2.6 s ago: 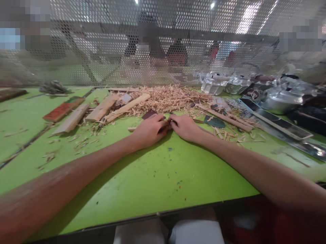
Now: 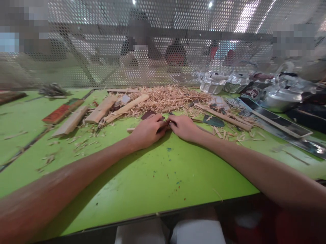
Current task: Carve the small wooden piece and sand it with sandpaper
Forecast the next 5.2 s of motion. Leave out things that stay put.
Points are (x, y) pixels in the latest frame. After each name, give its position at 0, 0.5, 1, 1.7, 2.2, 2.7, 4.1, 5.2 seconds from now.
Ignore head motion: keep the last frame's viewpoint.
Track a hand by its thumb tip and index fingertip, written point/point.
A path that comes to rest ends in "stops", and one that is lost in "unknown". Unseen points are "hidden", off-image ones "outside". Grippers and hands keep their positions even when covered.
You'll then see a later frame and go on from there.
small dark sandpaper piece: (169, 120) (169, 120) (170, 120) (169, 119) (169, 120) (174, 124) stops
right hand: (171, 123)/(167, 125) (172, 122)/(167, 124) (173, 121)/(169, 122) (171, 121)/(167, 122) (171, 122)/(166, 124) (172, 118)/(168, 118) stops

